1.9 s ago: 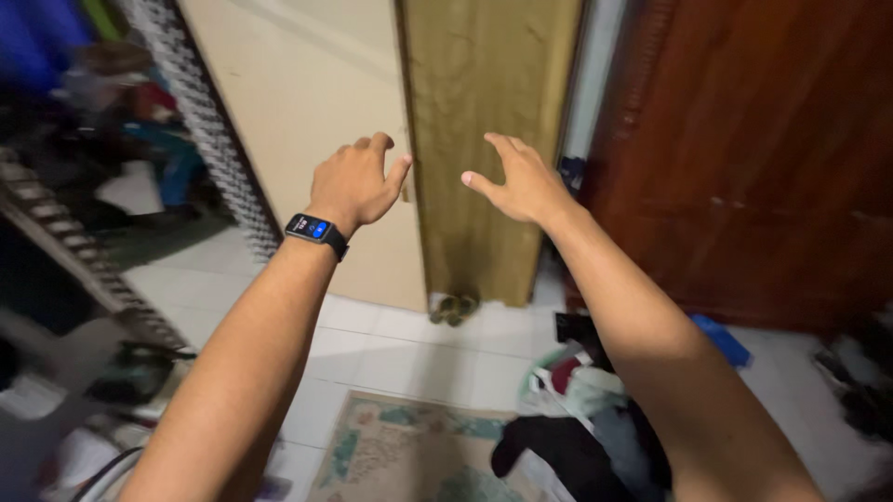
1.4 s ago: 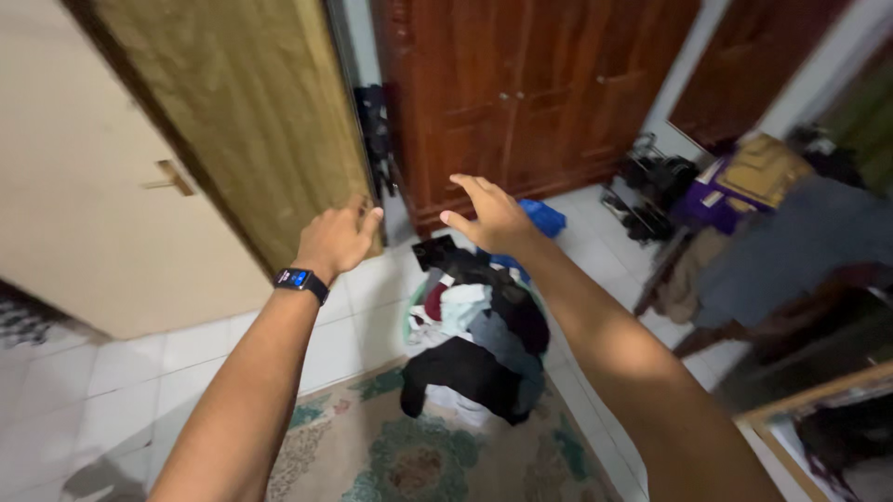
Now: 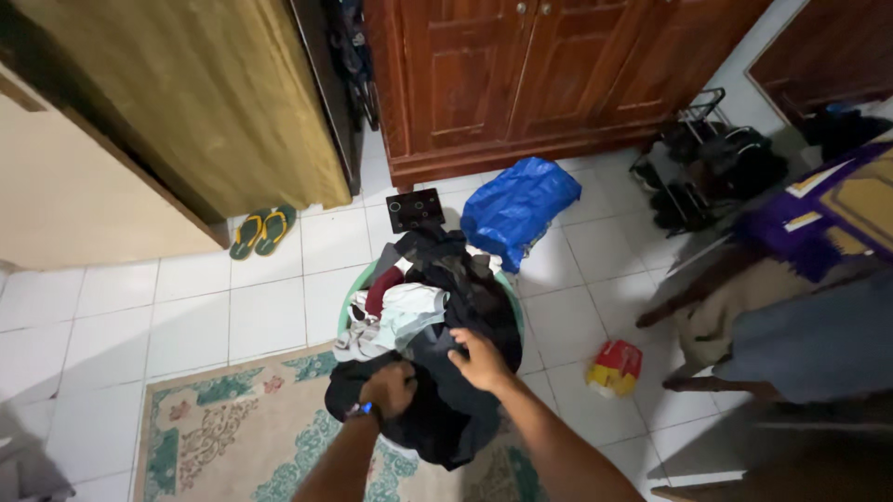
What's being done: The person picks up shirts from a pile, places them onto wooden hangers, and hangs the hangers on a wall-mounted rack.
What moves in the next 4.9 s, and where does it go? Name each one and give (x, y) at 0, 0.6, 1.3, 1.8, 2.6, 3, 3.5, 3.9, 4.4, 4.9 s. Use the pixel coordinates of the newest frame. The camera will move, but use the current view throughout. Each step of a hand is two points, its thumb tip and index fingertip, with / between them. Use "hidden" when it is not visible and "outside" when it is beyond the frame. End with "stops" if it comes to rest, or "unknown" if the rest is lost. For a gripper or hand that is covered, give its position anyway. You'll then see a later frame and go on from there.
blue-gray polo shirt: (444, 357) (444, 363) (438, 282) (335, 394) (246, 241) (288, 325) (495, 308) (441, 320) (342, 432) (335, 442)
left hand: (414, 382)/(412, 372) (420, 419)/(415, 388) (376, 329)/(378, 310) (49, 293)/(115, 239) unknown
right hand: (451, 354)/(453, 332) (447, 378)/(452, 382) (600, 165)/(590, 158) (538, 193)/(547, 93) (334, 364)/(390, 279) (399, 270)/(385, 257) (437, 214)/(453, 189) (500, 203)/(504, 192) (336, 316)/(353, 300) (260, 341)/(275, 321)

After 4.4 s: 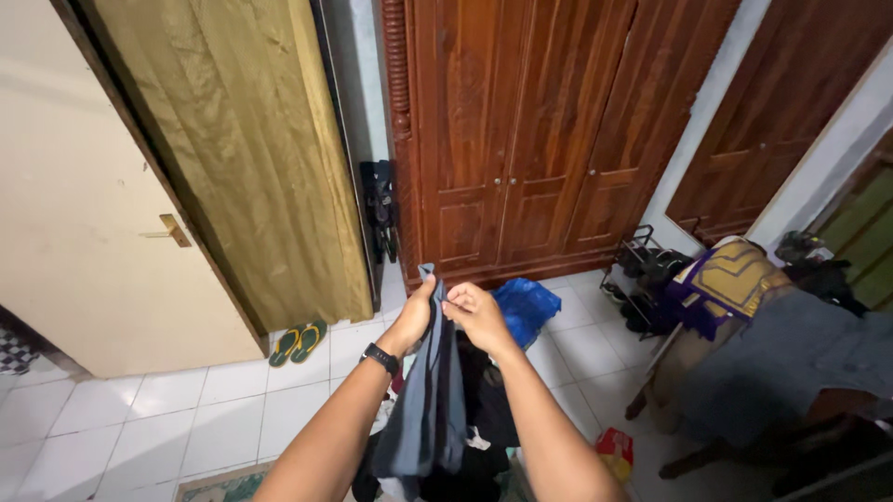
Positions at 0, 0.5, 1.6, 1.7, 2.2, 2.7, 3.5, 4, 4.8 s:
blue-gray polo shirt: (426, 390) (425, 389) (483, 316) (478, 317) (468, 396) (430, 375) (440, 397) (405, 381) (424, 407)
left hand: (426, 278)/(447, 298) (419, 286)/(402, 301) (436, 166)/(460, 193) (422, 175)/(444, 196) (455, 362)/(437, 333) (344, 325)/(335, 330) (433, 306)/(427, 320) (379, 307)/(378, 326) (423, 309)/(405, 315)
right hand: (442, 305)/(447, 301) (419, 309)/(420, 308) (474, 290)/(467, 280) (474, 295)/(466, 286) (486, 303)/(473, 300) (503, 306)/(482, 318) (443, 370)/(440, 354) (479, 322)/(480, 321) (452, 365)/(440, 368)

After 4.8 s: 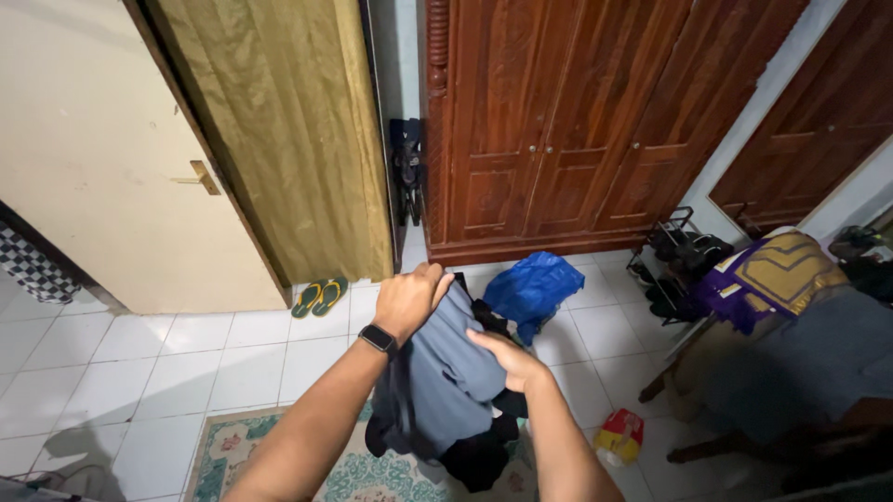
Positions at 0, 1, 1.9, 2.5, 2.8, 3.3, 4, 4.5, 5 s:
blue-gray polo shirt: (444, 374) (501, 376) (502, 375) (472, 389) (458, 380) (464, 349) (521, 371) (446, 379) (459, 332)
left hand: (449, 276)/(430, 280) (428, 297)/(438, 299) (486, 315)/(475, 270) (486, 301)/(494, 292) (513, 333)/(502, 283) (443, 300)/(429, 263) (466, 325)/(460, 333) (489, 333)/(496, 320) (444, 297)/(448, 273)
right hand: (475, 334)/(462, 335) (501, 334)/(503, 335) (488, 291)/(486, 289) (524, 284)/(519, 286) (453, 303)/(439, 306) (526, 272)/(496, 272) (567, 256)/(563, 257) (467, 322)/(457, 320) (497, 271)/(489, 257)

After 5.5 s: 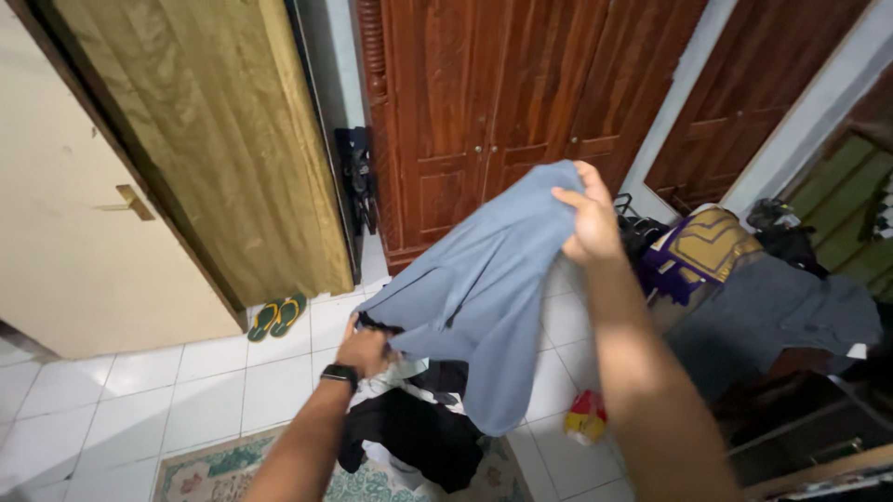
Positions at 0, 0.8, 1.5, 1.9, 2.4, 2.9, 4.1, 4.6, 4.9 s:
blue-gray polo shirt: (481, 293) (379, 369) (365, 364) (391, 347) (419, 325) (417, 291) (387, 303) (218, 419) outside
left hand: (406, 368)/(400, 333) (370, 294)/(386, 285) (323, 292)/(344, 277) (320, 289)/(326, 286) (329, 281)/(322, 276) (341, 327)/(339, 320) (275, 256)/(274, 264) (139, 416)/(107, 421) outside
right hand: (557, 193)/(564, 166) (449, 352)/(454, 344) (415, 372)/(418, 358) (467, 289)/(467, 274) (516, 239)/(510, 227) (506, 307)/(509, 309) (467, 228)/(460, 221) (297, 254)/(291, 256) (131, 332)/(124, 337)

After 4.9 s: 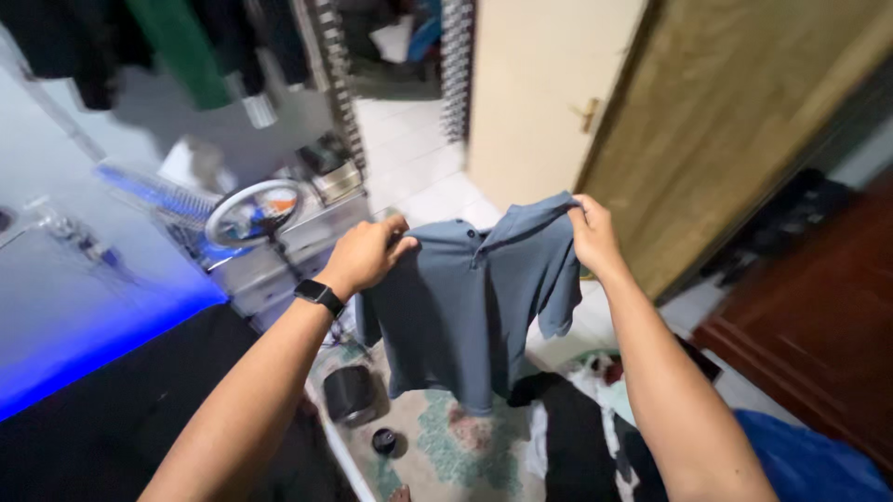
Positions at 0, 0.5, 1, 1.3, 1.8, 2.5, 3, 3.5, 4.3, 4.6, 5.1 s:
blue-gray polo shirt: (465, 307) (309, 278) (220, 230) (191, 210) (151, 166) (75, 54) outside outside outside outside outside
left hand: (415, 243)/(401, 235) (211, 232)/(227, 228) (122, 181)/(127, 174) (88, 143)/(94, 138) (51, 76)/(55, 74) (73, 55)/(64, 39) outside outside outside outside outside
right hand: (570, 204)/(562, 204) (354, 167)/(342, 168) (267, 135)/(260, 143) (236, 109)/(228, 117) (189, 60)/(180, 69) (92, 35)/(89, 47) outside outside outside outside outside

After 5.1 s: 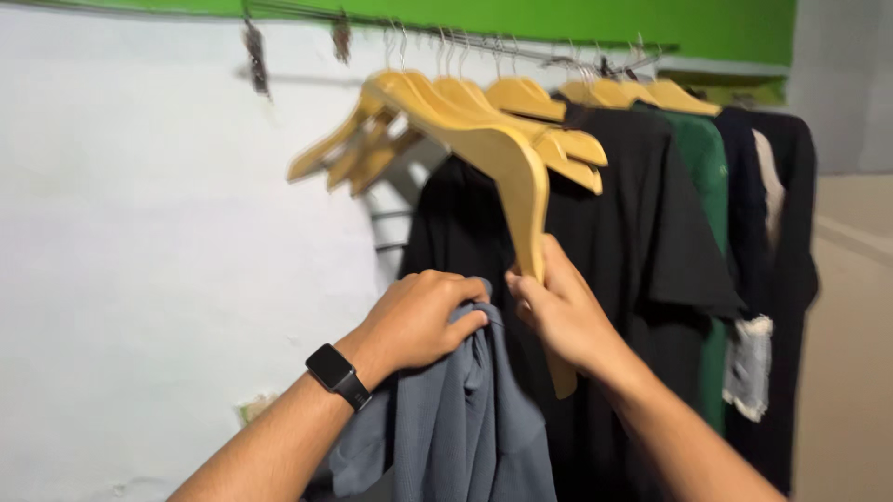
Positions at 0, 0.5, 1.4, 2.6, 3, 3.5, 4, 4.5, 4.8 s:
blue-gray polo shirt: (453, 411) outside outside outside outside outside outside outside outside
wooden hanger: (513, 160) (786, 478) outside hidden hidden hidden hidden hidden outside
left hand: (484, 318)/(481, 308) outside outside outside outside outside outside outside outside
right hand: (514, 280)/(514, 267) outside outside unknown

